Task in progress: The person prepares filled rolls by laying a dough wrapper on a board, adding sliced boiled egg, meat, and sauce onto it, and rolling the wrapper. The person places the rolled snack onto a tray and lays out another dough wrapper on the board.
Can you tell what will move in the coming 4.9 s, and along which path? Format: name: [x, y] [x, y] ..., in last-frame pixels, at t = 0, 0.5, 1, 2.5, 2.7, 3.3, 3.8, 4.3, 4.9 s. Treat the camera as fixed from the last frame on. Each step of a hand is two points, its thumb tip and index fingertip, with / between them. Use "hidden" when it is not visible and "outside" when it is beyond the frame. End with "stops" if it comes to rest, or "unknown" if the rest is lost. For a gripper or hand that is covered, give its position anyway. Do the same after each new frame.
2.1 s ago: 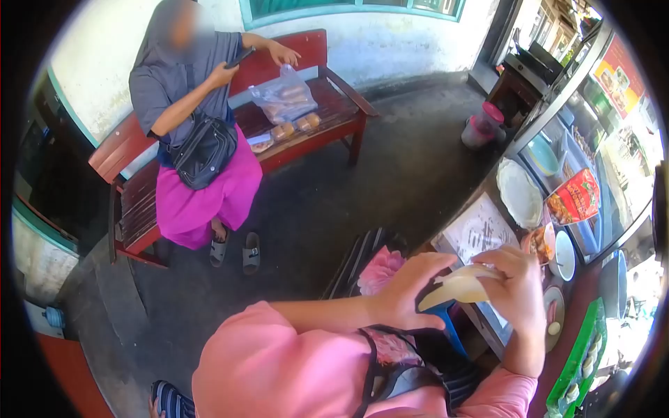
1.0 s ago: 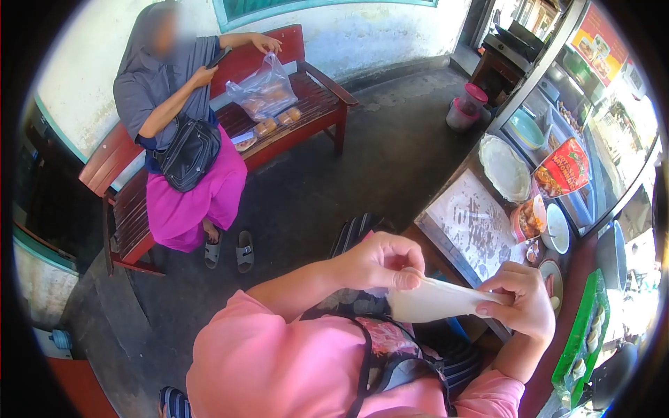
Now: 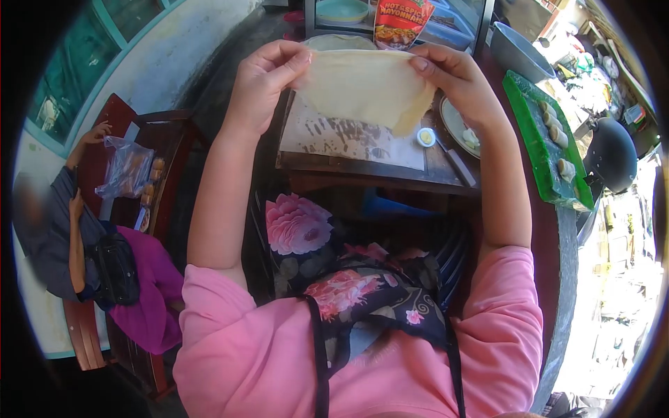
thin dough wrapper: [364, 89] [342, 132] stops
boiled egg slice: hidden [472, 135] [472, 135] hidden [366, 117] [343, 143] stops
pink sausage strip: hidden [469, 120] [469, 120] [469, 120] [469, 120] [469, 120] hidden hidden [402, 111]
left hand: [305, 60]/[311, 61] [312, 172]/[314, 166] [327, 185]/[333, 168] [412, 375]/[451, 372] [320, 288]/[353, 270] [319, 245]/[320, 230] stops
right hand: [413, 65]/[406, 63] [389, 156]/[381, 150] [422, 159]/[413, 148] [451, 109]/[451, 100] [369, 121]/[365, 111] [401, 121]/[398, 108] [463, 113]/[474, 122] [465, 114]/[474, 119] [406, 112]/[411, 115]

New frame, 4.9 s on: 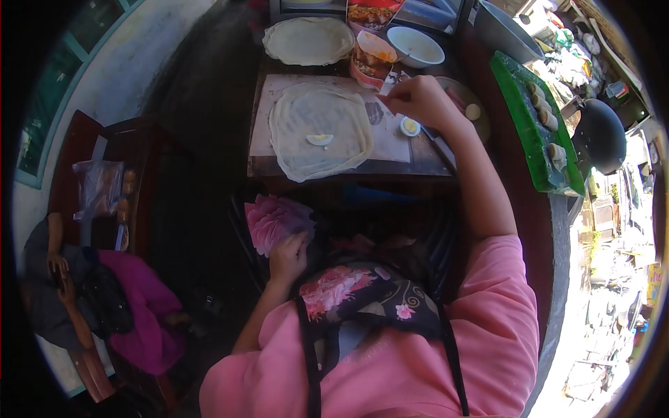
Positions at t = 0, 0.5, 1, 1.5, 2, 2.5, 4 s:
pink sausage strip: [384, 99] [320, 134] [320, 134] [320, 134] hidden hidden hidden
cut-open sauce pouch: [372, 59] [372, 59] [372, 59] [357, 73] [390, 72] [381, 69] [372, 72]
metal spoon: [401, 58] [401, 58] [385, 61] [378, 93] [406, 75] [405, 80] [358, 106]
left hand: [303, 243]/[306, 235] [300, 244]/[302, 235] [302, 235]/[305, 226] [355, 87]/[336, 36] [384, 99]/[366, 53] [376, 93]/[356, 57] [299, 185]/[300, 182]
right hand: [388, 101]/[394, 104] [336, 104]/[344, 100] [389, 62]/[388, 60] [389, 117]/[387, 104] [412, 80]/[411, 74] [429, 84]/[421, 80] [411, 112]/[402, 105]

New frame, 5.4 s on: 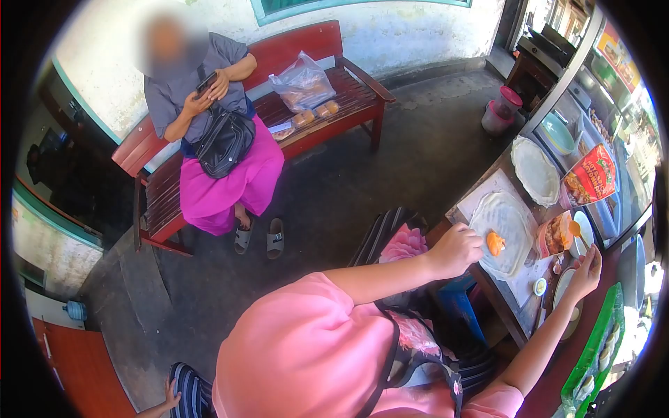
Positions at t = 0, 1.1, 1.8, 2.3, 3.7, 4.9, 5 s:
right hand: [592, 249]/[593, 245] [598, 251]/[600, 246] [598, 253]/[599, 248] [597, 253]/[598, 249] [597, 253]/[599, 249] [601, 258]/[602, 251] [602, 259]/[604, 253]

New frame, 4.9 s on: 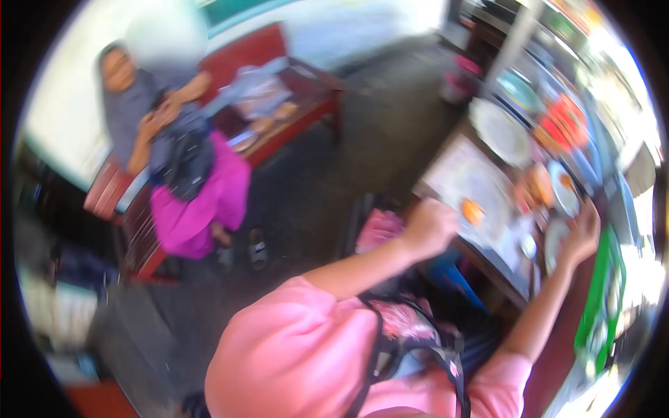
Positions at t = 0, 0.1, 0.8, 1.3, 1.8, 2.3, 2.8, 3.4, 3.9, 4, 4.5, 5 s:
metal spoon: [572, 189] [573, 190] [556, 203] [564, 201] stops
left hand: [454, 233]/[450, 233] [455, 233]/[453, 233] [459, 233]/[461, 231] [478, 202]/[480, 197] [473, 200]/[473, 198] [471, 205]/[475, 195] [459, 183]/[455, 175] [450, 183]/[448, 182] [447, 167]/[445, 169] [446, 166]/[444, 167] [447, 167]/[445, 168] [451, 173]/[448, 173]
right hand: [587, 206]/[587, 199] [589, 208]/[589, 202] [542, 214]/[563, 209] [496, 219]/[499, 215] [485, 214]/[483, 210] [484, 217]/[489, 206] [502, 222]/[506, 219] [502, 238]/[506, 232] [510, 236]/[511, 235] [512, 235]/[513, 235] [513, 236]/[515, 235] [488, 186]/[489, 183]

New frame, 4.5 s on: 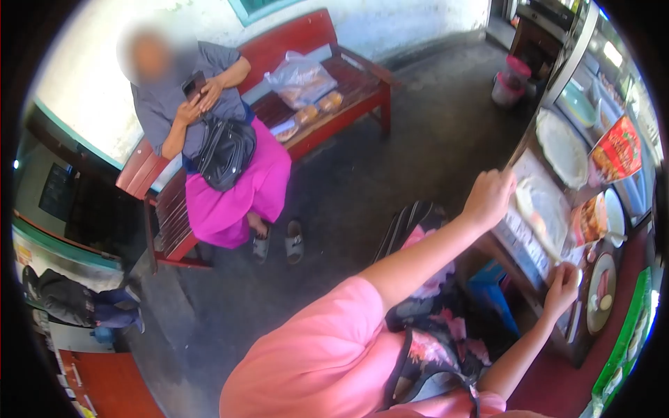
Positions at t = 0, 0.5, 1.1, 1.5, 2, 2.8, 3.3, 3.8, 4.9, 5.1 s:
thin dough wrapper: [541, 216] [533, 216] [544, 208] [554, 213] [546, 213] [548, 205] [549, 194] [553, 221] [537, 222] [538, 226]
left hand: [512, 185]/[510, 186] [516, 192]/[512, 192] [530, 186]/[526, 184] [549, 230]/[553, 227] [537, 237]/[550, 232] [541, 207]/[544, 200] [546, 182]/[541, 171] [550, 193]/[550, 200] [538, 203]/[540, 206] [544, 206]/[545, 210]
right hand: [564, 267]/[565, 265] [549, 211]/[551, 208] [561, 221]/[564, 203] [555, 240]/[559, 214] [549, 176]/[556, 172] [549, 219]/[552, 211] [544, 212]/[553, 196] [564, 231]/[573, 217] [628, 226]/[629, 209] [633, 246]/[640, 221]

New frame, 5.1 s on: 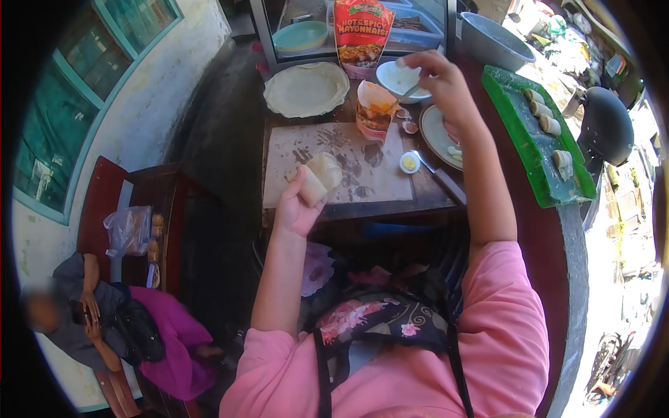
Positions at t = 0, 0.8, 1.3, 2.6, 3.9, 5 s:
thin dough wrapper: [318, 179] [328, 218] [374, 222] [560, 142] stops
filled dough roll: [562, 163] [562, 163] [562, 163] [562, 163] [567, 171] [535, 211]
left hand: [298, 168]/[313, 161] [313, 211]/[319, 197] [377, 273]/[334, 198] [327, 185]/[321, 174] [328, 187]/[324, 179] [430, 395]/[447, 380]
right hand: [423, 85]/[405, 60] [339, 205]/[339, 209] [378, 223]/[368, 205] [571, 147]/[569, 144] [571, 176]/[563, 159] [414, 154]/[406, 141]

